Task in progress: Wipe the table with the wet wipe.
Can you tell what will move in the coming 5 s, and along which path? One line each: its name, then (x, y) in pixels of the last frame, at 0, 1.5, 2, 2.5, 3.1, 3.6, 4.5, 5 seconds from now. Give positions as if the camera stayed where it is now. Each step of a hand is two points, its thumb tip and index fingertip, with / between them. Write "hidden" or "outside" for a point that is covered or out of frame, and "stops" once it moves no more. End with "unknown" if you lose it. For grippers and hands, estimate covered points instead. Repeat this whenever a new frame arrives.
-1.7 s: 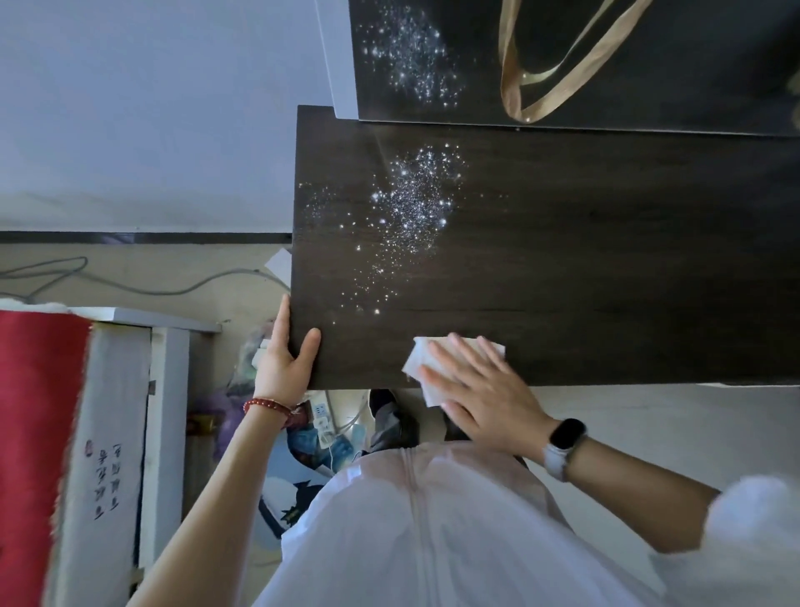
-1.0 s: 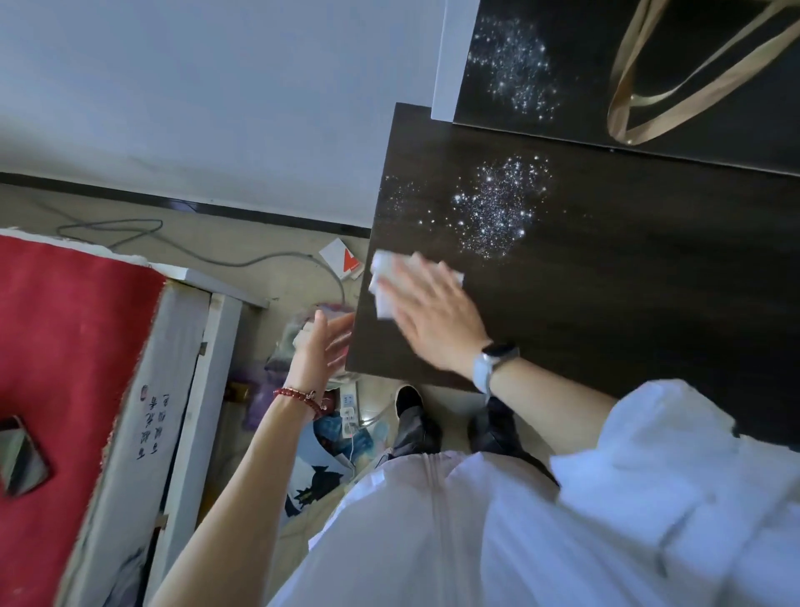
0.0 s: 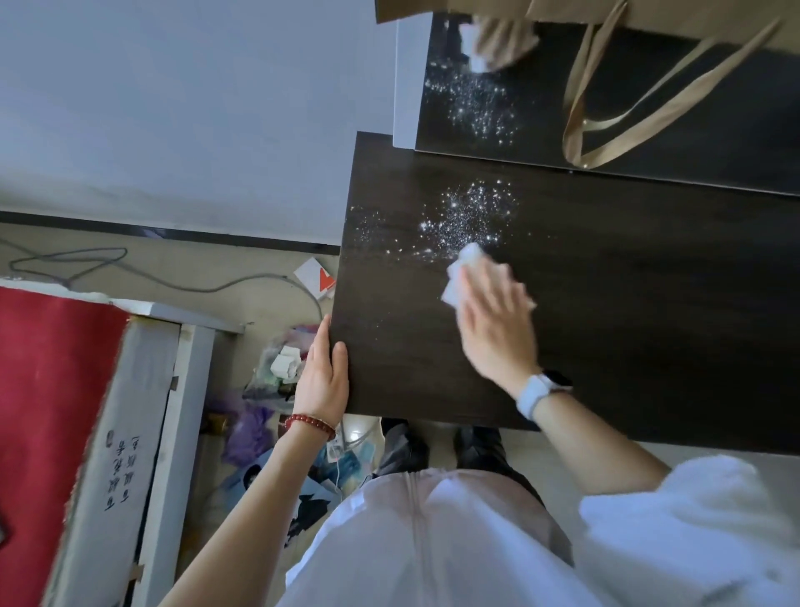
white wet wipe: (479, 282) (524, 202) (383, 212) (400, 271) (435, 369) (457, 291) (474, 232) (386, 347)
left hand: (338, 339)/(328, 311) (340, 318)/(334, 295) (325, 309)/(335, 294) (285, 325)/(331, 318) (340, 334)/(329, 316) (472, 327)/(463, 288) (489, 263)/(491, 233) (398, 382)/(404, 355)
right hand: (463, 303)/(463, 272) (510, 208)/(524, 188) (375, 230)/(361, 198) (405, 294)/(390, 268) (457, 374)/(433, 350) (538, 346)/(548, 308) (561, 342)/(559, 310) (556, 351)/(556, 317)

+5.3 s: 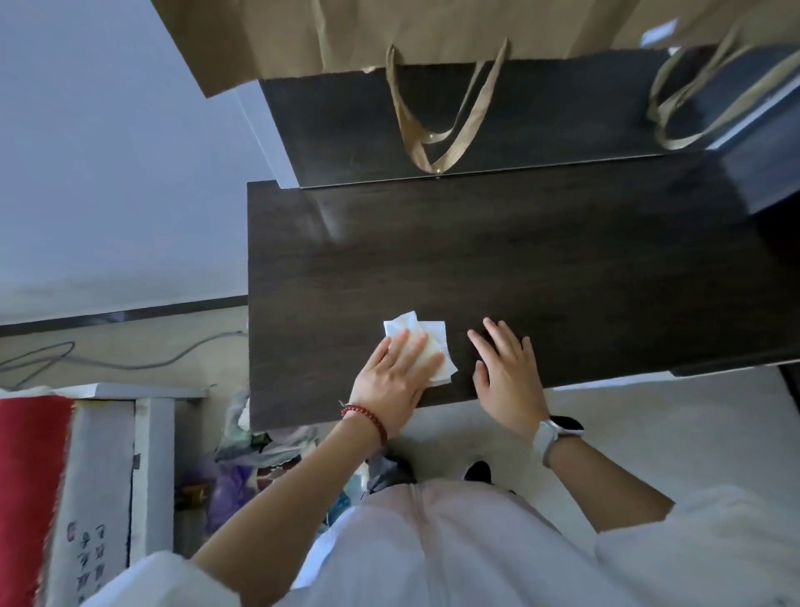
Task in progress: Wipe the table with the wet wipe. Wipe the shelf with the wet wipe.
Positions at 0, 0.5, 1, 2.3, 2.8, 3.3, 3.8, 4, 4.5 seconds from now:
white wet wipe: (420, 349) (663, 420) outside outside (749, 271) (730, 265) (708, 285) (707, 313) (726, 270)
left hand: (416, 386)/(430, 364) (640, 401)/(654, 401) outside (756, 368)/(718, 352) (742, 376)/(714, 352) (742, 380)/(716, 357) (739, 390)/(715, 367) stops
right hand: (481, 364)/(472, 332) (704, 426)/(695, 396) outside outside/(793, 284) (750, 283)/(734, 260) (732, 277)/(716, 253) (717, 298)/(693, 277) (716, 331)/(695, 308) (726, 286)/(703, 267)

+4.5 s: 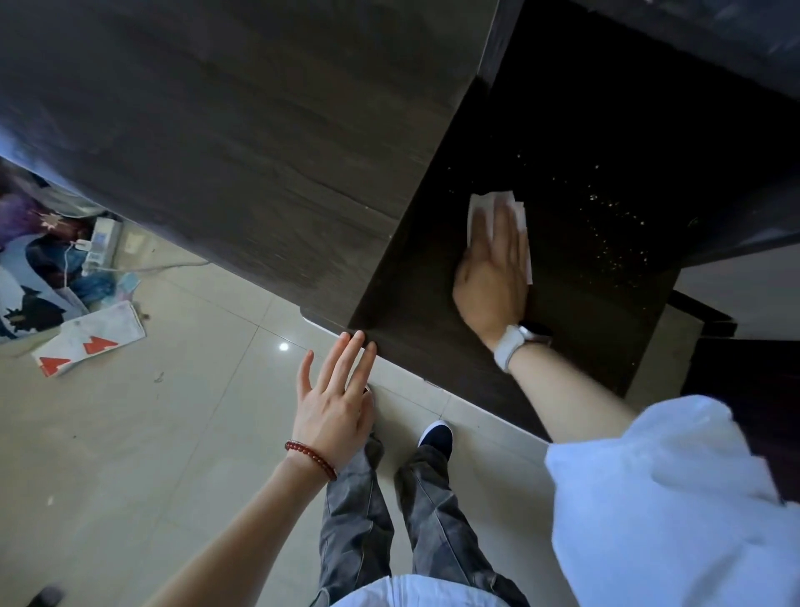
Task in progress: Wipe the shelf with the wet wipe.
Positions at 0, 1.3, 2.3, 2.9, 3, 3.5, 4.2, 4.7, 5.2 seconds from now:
white wet wipe: (499, 235) (586, 309) (590, 277) (545, 153) (553, 126) (643, 182) (526, 124) (470, 204) (471, 366)
left hand: (370, 388)/(369, 346) (447, 324)/(432, 291) (452, 323)/(432, 291) (448, 320)/(432, 284) (449, 320)/(433, 283) (449, 319)/(432, 283) (449, 319)/(432, 283) (423, 339)/(415, 302) (394, 398)/(386, 360)
right hand: (473, 254)/(481, 216) (554, 341)/(564, 297) (556, 297)/(568, 258) (513, 178)/(524, 139) (515, 148)/(534, 106) (603, 196)/(635, 166) (493, 151)/(504, 104) (444, 242)/(435, 193) (471, 413)/(445, 368)

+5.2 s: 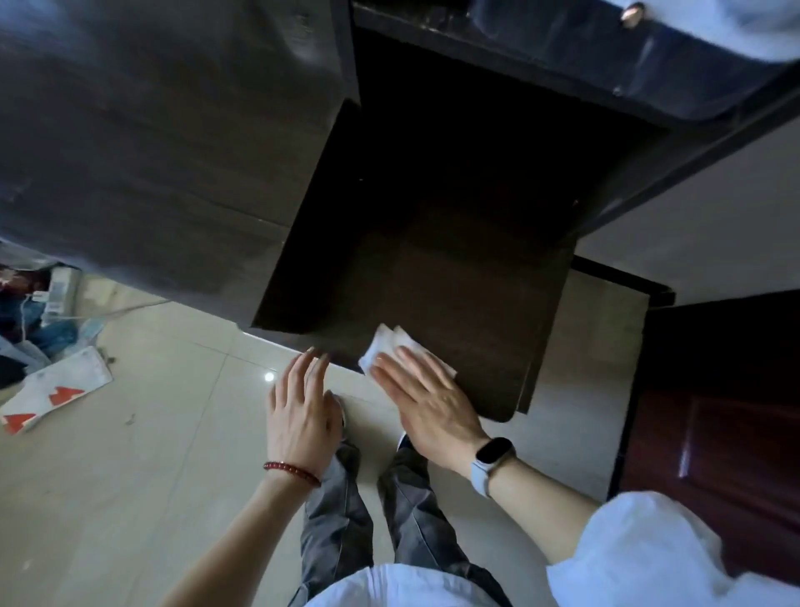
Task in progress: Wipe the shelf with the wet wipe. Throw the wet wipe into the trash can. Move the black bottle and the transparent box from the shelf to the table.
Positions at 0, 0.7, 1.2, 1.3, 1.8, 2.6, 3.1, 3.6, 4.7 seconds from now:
white wet wipe: (402, 357) (434, 357) (293, 343) (273, 353) outside outside outside hidden hidden
left hand: (328, 393)/(322, 361) (332, 404)/(326, 365) (185, 442)/(189, 407) (173, 434)/(179, 397) outside outside outside outside outside
right hand: (406, 399)/(378, 361) (416, 396)/(413, 342) (292, 391)/(277, 346) (285, 397)/(257, 344) outside outside outside outside outside

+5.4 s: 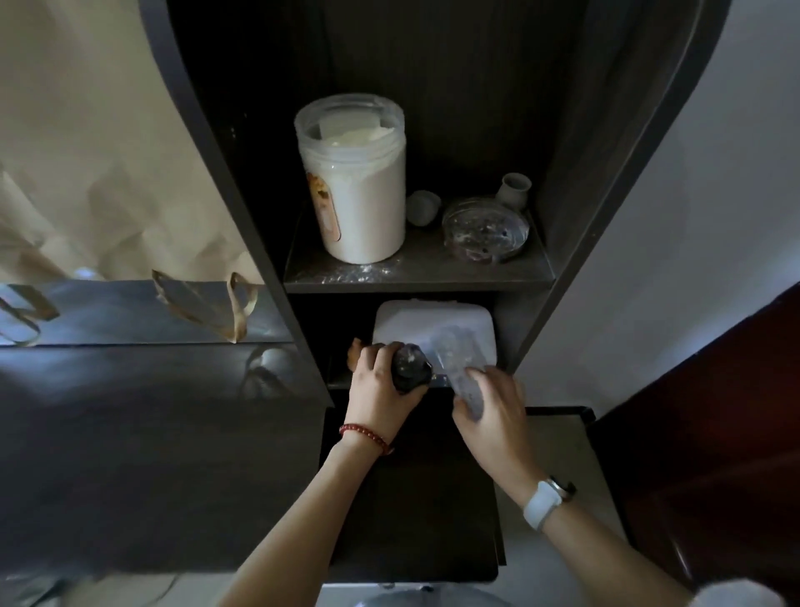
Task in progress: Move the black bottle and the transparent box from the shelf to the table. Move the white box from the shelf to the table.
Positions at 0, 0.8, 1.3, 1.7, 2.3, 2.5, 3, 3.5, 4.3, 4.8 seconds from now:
black bottle with clear cap: (410, 368) (302, 499) (293, 524) (111, 579) outside outside outside outside stops
flat transparent box: (462, 368) (414, 476) stops
left hand: (425, 384)/(400, 344) (322, 508)/(291, 477) (316, 534)/(279, 505) (151, 568)/(95, 554) outside outside outside outside (49, 409)/(74, 383) (362, 507)/(387, 463)
right hand: (459, 397)/(462, 374) (439, 491)/(407, 460) (400, 491)/(390, 469) (234, 516)/(231, 508) outside outside outside outside (65, 450)/(99, 423) outside/(429, 579)

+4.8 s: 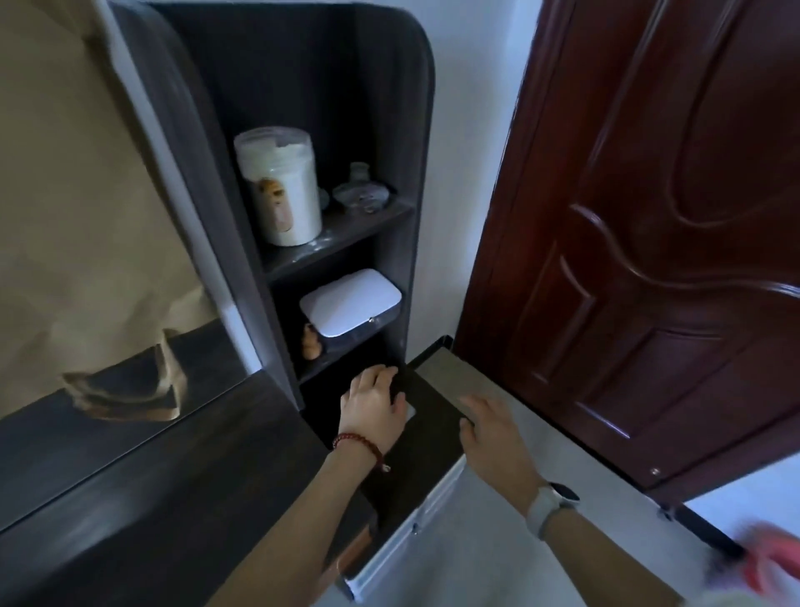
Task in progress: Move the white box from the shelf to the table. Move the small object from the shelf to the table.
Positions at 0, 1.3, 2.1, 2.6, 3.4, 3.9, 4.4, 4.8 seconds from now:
white-lidded box with gold clasp: (351, 304) (378, 318) (179, 556) outside stops
small brown gourd: (311, 343) (311, 343) (311, 343) (311, 343) (311, 343) (326, 337) (388, 339) (317, 431)
small clear and black object: hidden hidden hidden hidden hidden (305, 326) (279, 383) (255, 434)
left hand: (400, 388)/(393, 361) (370, 346)/(325, 347) outside outside (298, 380)/(294, 372) (324, 349)/(319, 339) (319, 348)/(308, 324) (265, 442)/(247, 423)
right hand: (461, 417)/(457, 393) (408, 330)/(417, 322) (241, 536)/(241, 498) outside/(116, 563) (339, 362)/(338, 343) (324, 333)/(321, 323) (383, 335)/(383, 321) (310, 423)/(306, 422)

